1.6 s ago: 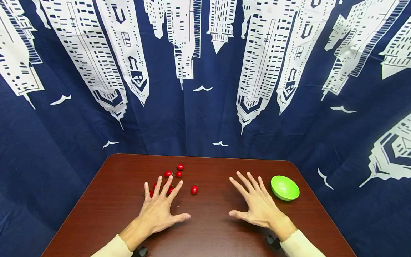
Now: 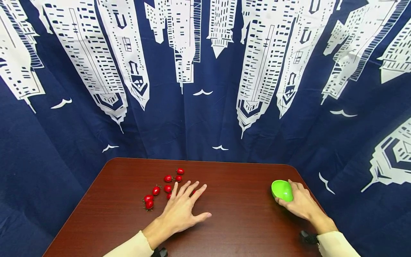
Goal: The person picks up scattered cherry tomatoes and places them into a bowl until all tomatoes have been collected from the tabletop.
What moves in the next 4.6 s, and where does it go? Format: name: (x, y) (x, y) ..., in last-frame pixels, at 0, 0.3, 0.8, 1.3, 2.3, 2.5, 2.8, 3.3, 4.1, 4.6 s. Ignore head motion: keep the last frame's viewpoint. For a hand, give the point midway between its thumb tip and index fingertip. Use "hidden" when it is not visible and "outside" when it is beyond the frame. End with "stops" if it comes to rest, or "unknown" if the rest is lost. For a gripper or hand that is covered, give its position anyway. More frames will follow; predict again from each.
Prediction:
green bowl: (284, 191) (282, 191) (277, 191) (269, 194) (249, 199) (245, 200) (239, 202) (229, 204) (213, 206) (209, 207)
left hand: (213, 199) (216, 197) (221, 194) (232, 195) (243, 206) (239, 206) (233, 208) (222, 211) (206, 214) (201, 215)
right hand: (287, 189) (287, 190) (281, 192) (273, 195) (252, 200) (249, 201) (242, 203) (233, 205) (217, 207) (213, 208)

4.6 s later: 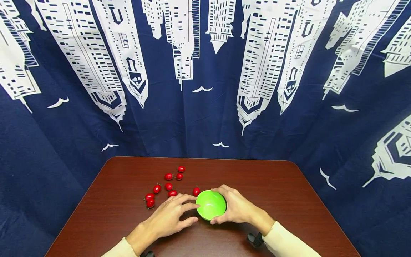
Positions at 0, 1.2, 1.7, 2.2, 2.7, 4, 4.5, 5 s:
red cherry tomato: (196, 192) (196, 192) (195, 193) (194, 193) (194, 190) (207, 195) (213, 200) (211, 207)
left hand: (203, 214) (202, 190) (202, 194) (201, 193) (201, 190) (214, 197) (220, 202) (221, 200)

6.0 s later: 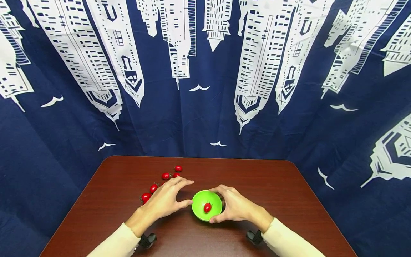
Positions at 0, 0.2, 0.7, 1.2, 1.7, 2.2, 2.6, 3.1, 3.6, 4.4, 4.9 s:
red cherry tomato: (169, 194) (169, 194) (169, 194) (171, 195) (173, 199) (174, 199) (176, 198) (181, 196) (188, 192) (203, 192) (204, 192)
left hand: (197, 192) (192, 193) (181, 195) (179, 197) (180, 201) (181, 201) (183, 200) (188, 197) (196, 192) (210, 193) (210, 193)

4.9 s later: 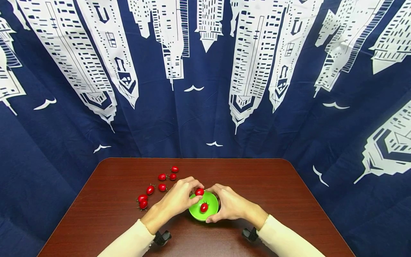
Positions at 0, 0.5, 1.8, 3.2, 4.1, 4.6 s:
red cherry tomato: (200, 192) (198, 211) stops
red cherry tomato: (143, 204) (143, 204) (143, 204) (143, 204) (148, 207) (151, 209)
left hand: (206, 193) (205, 191) (184, 191) (156, 204) (155, 210) (158, 212)

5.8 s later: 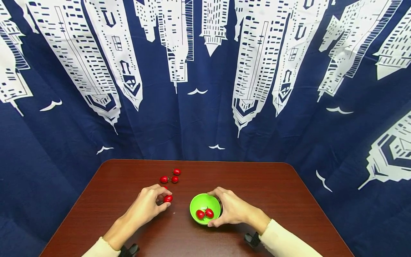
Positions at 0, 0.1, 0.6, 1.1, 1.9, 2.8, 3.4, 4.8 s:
red cherry tomato: (168, 198) (170, 197) (182, 191) (191, 190) (204, 192) (204, 207) stops
left hand: (175, 199) (177, 198) (189, 192) (197, 191) (211, 192) (211, 193) (207, 194) (179, 190)

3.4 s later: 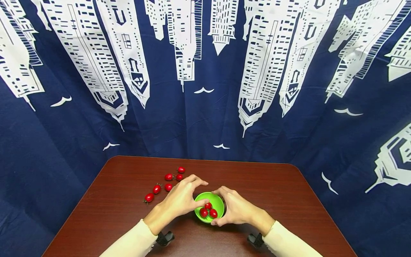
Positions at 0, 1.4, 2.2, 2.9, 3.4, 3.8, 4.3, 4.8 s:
left hand: (212, 193) (184, 188) (163, 192) (159, 198) (157, 199) (157, 199) (157, 198) (162, 197)

